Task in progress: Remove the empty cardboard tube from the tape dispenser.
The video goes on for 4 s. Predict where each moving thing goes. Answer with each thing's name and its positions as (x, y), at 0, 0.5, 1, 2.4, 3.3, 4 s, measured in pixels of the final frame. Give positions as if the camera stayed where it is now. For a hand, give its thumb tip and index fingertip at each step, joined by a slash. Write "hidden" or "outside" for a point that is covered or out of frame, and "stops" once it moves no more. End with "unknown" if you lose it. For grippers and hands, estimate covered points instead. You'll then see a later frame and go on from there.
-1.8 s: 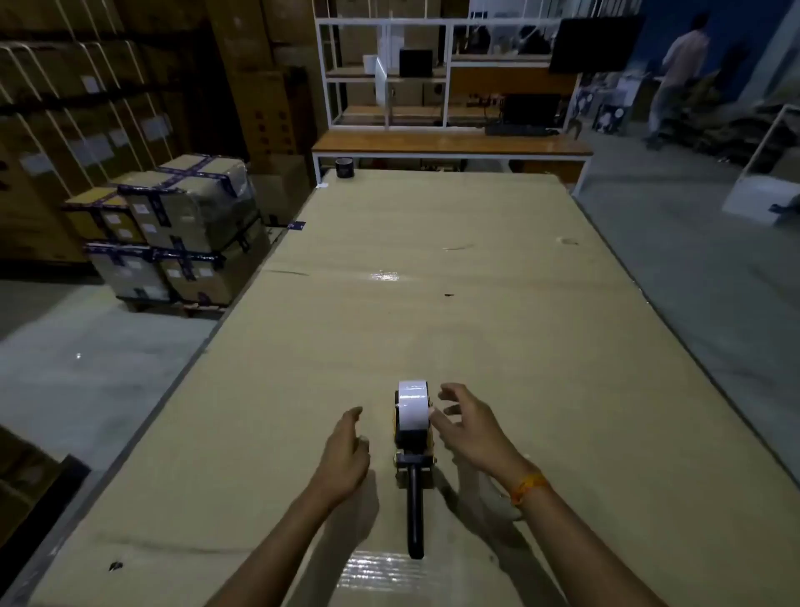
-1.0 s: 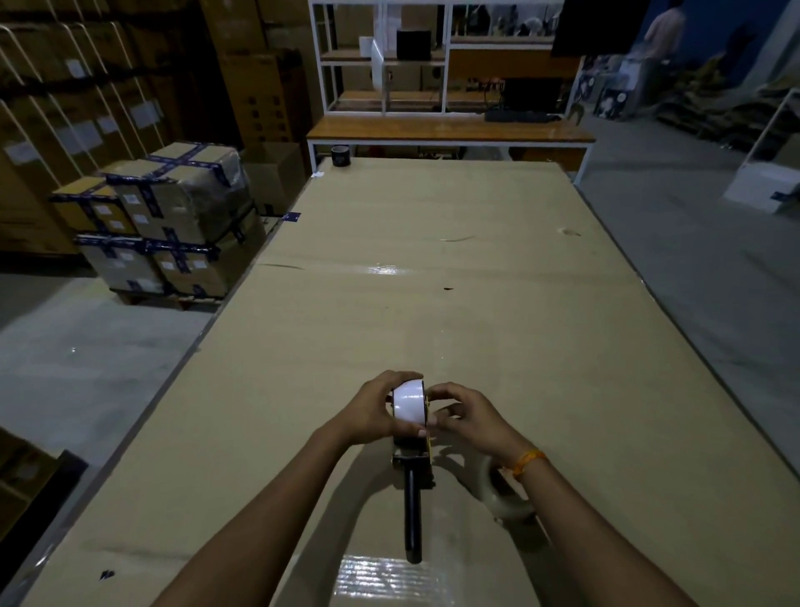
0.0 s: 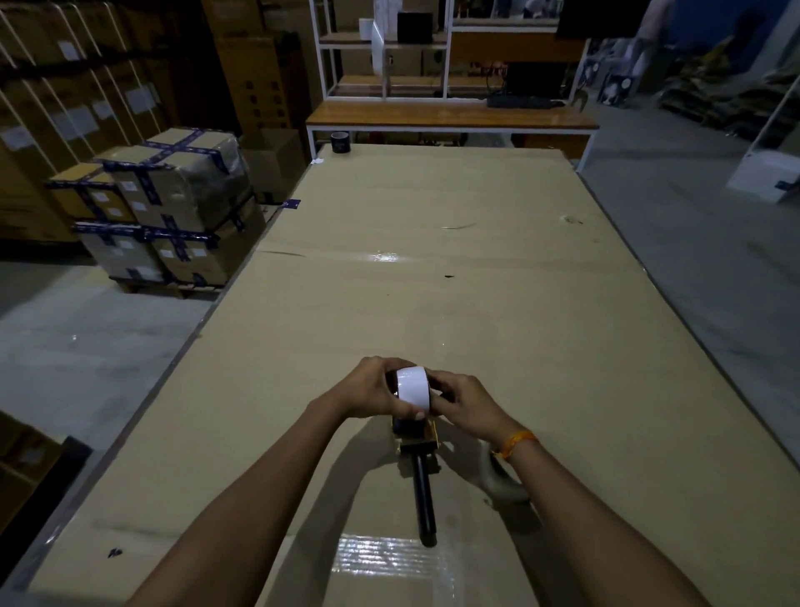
empty white cardboard tube: (412, 389) (411, 389) (409, 389) (397, 389) (422, 403) (429, 401)
left hand: (421, 416)/(420, 376) (414, 402)/(385, 374) (405, 401)/(397, 400) (381, 394)/(378, 396) (414, 415)/(407, 402) (417, 415)/(412, 402)
right hand: (424, 391)/(416, 372) (426, 396)/(423, 383) (426, 395)/(423, 380) (424, 392)/(428, 380) (445, 393)/(427, 375) (453, 402)/(440, 384)

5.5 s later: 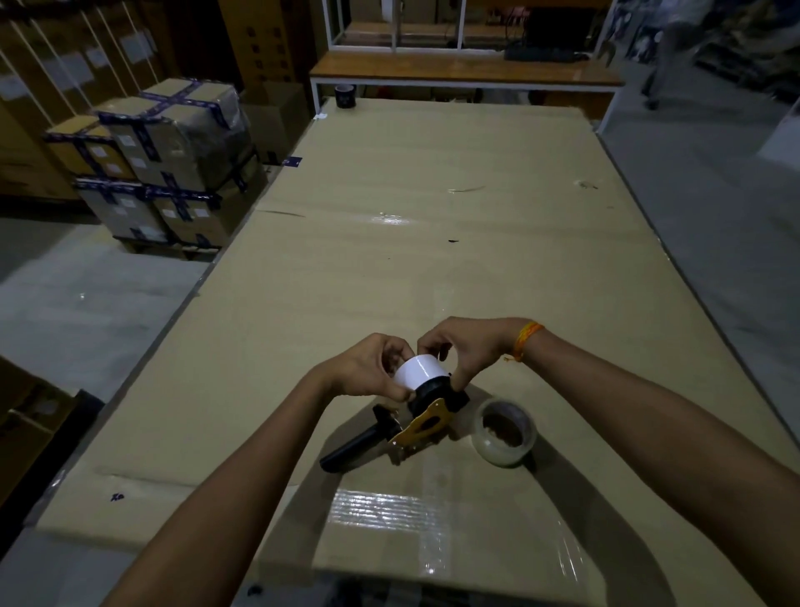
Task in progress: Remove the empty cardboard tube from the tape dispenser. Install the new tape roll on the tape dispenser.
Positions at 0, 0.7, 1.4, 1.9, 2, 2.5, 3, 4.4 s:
yellow and black tape dispenser: (412, 424) (400, 412) (397, 422) stops
empty white cardboard tube: (420, 373) (406, 364) (388, 370) (381, 376) (382, 375) (353, 335) (417, 311) (508, 366)
left hand: (403, 395)/(410, 369) (404, 366)/(388, 368) (387, 371)/(374, 375) (376, 379)/(365, 385) (378, 376)/(363, 383) (348, 344)/(340, 352) (390, 315)/(377, 318) (416, 415)/(379, 373)
right hand: (453, 386)/(429, 367) (415, 393)/(436, 359) (412, 392)/(414, 349) (408, 398)/(403, 352) (408, 398)/(404, 351) (412, 399)/(404, 346) (403, 332)/(421, 299) (515, 432)/(534, 439)

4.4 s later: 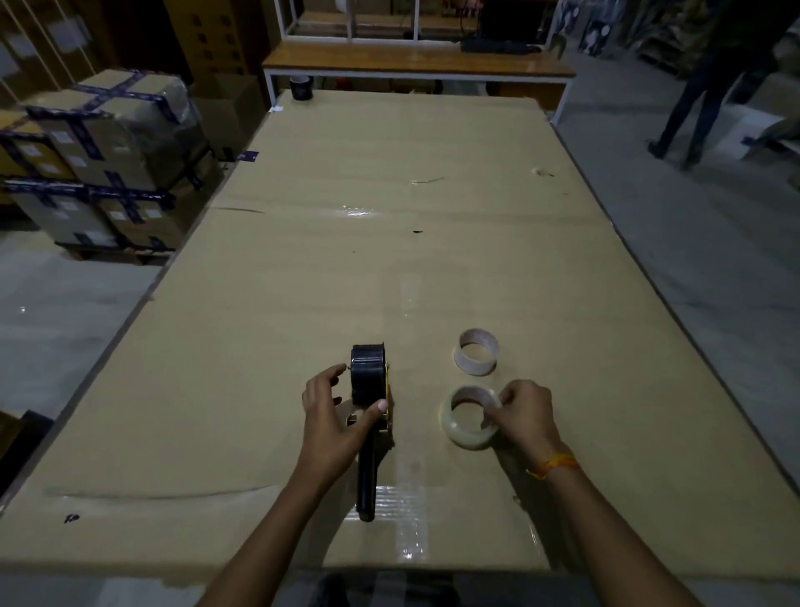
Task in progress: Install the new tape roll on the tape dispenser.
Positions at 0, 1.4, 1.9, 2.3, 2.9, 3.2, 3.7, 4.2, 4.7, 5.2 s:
yellow and black tape dispenser: (371, 417) (347, 430) (356, 414) (367, 418) (365, 418) (364, 416) (369, 416) (372, 417) stops
clear tape roll: (471, 417) (294, 352) (321, 358) (327, 361) (334, 365) (335, 365) (347, 361) (361, 360) (363, 354) (369, 362)
left hand: (385, 404)/(347, 366) (287, 348)/(307, 368) (329, 379)/(340, 370) (330, 385)/(344, 375) (342, 388)/(355, 380) (327, 357)/(348, 360) (328, 328)/(361, 357) (337, 326)/(370, 356) (345, 326)/(379, 356) (351, 332)/(374, 350)
right hand: (484, 413)/(502, 419) (301, 374)/(326, 357) (353, 379)/(392, 323) (374, 396)/(380, 340) (373, 393)/(380, 337) (370, 391)/(377, 335) (377, 398)/(380, 338) (364, 401)/(374, 338) (356, 374)/(364, 336) (361, 448)/(386, 422)

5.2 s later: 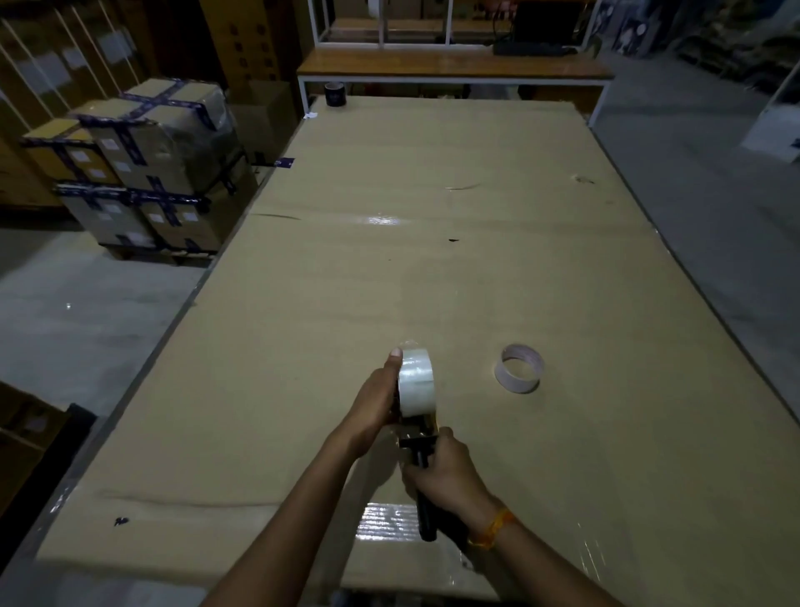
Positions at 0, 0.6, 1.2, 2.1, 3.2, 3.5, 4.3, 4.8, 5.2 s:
yellow and black tape dispenser: (418, 436) (419, 420) (418, 398) (413, 383) (379, 433) (386, 443) (390, 437) (384, 436) (383, 429)
clear tape roll: (416, 380) (429, 360) (438, 343) (424, 335) (396, 366) (403, 378) (401, 377) (412, 387) (414, 390)
left hand: (397, 348)/(417, 366) (367, 381)/(365, 387) (400, 425)/(392, 404) (389, 408)/(389, 403) (373, 404)/(382, 386) (376, 423)/(380, 409) (385, 419)/(390, 424) (354, 420)/(389, 410) (355, 388)/(384, 401)
right hand: (403, 467)/(427, 440) (426, 445)/(423, 430) (424, 429)/(415, 439) (421, 416)/(399, 421) (413, 453)/(398, 434) (420, 315)/(439, 313) (392, 399)/(395, 321) (424, 410)/(382, 353) (400, 417)/(382, 368)

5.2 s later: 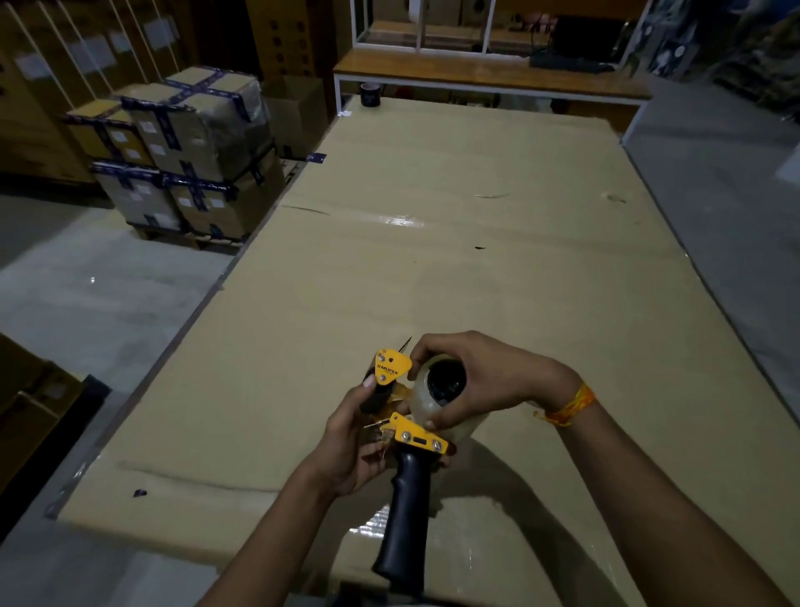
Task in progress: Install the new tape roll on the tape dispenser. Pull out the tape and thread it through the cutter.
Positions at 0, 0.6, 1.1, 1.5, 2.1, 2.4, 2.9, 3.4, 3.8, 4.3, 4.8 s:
yellow and black tape dispenser: (408, 428) (424, 422) (423, 414) (422, 414) (421, 422) (419, 422) (399, 421) (388, 418) (393, 429) (397, 413) (402, 416)
left hand: (386, 385)/(408, 401) (408, 365)/(437, 383) (435, 393)/(448, 390) (427, 384)/(440, 403) (436, 371)/(438, 376) (436, 384)/(426, 356) (433, 458)/(411, 383) (420, 452)/(395, 376) (429, 461)/(388, 366) (440, 433)/(403, 379) (439, 436)/(404, 381)
right hand: (427, 418)/(412, 367) (417, 401)/(415, 386) (426, 380)/(420, 378) (423, 375)/(429, 372) (434, 379)/(424, 363) (425, 373)/(429, 378) (398, 390)/(404, 396) (385, 385)/(395, 393) (370, 382)/(386, 381) (398, 371)/(403, 373) (407, 362)/(409, 373)

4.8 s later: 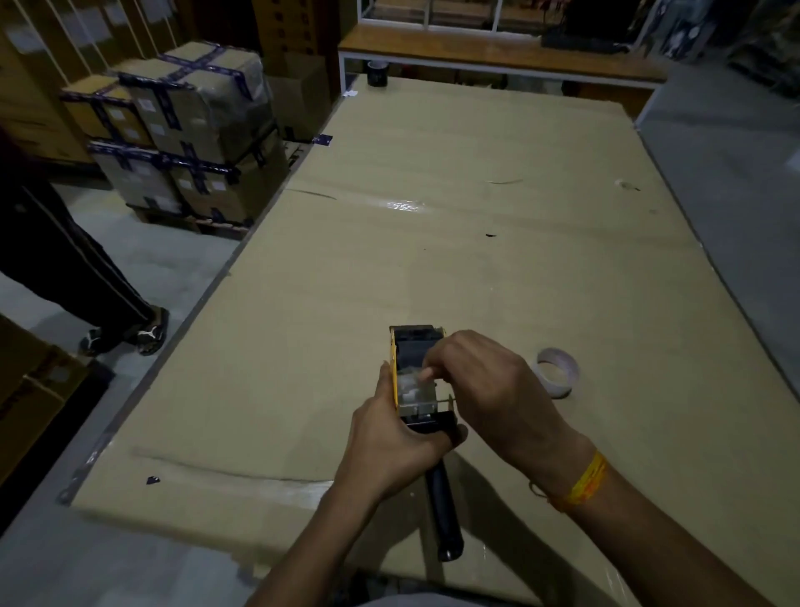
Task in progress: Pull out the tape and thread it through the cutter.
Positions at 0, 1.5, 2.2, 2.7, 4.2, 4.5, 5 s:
yellow and black tape dispenser: (422, 408) (422, 398) (426, 397) (425, 393) (423, 409) (418, 419) (416, 436)
left hand: (461, 429)/(424, 372) (460, 421)/(429, 399) (461, 422)/(429, 392) (457, 420)/(427, 393) (454, 436)/(426, 410) (442, 446)/(418, 404) (440, 467)/(420, 408)
right hand: (433, 354)/(434, 366) (453, 369)/(426, 337) (423, 368)/(417, 346) (433, 356)/(426, 355) (425, 342)/(441, 324) stops

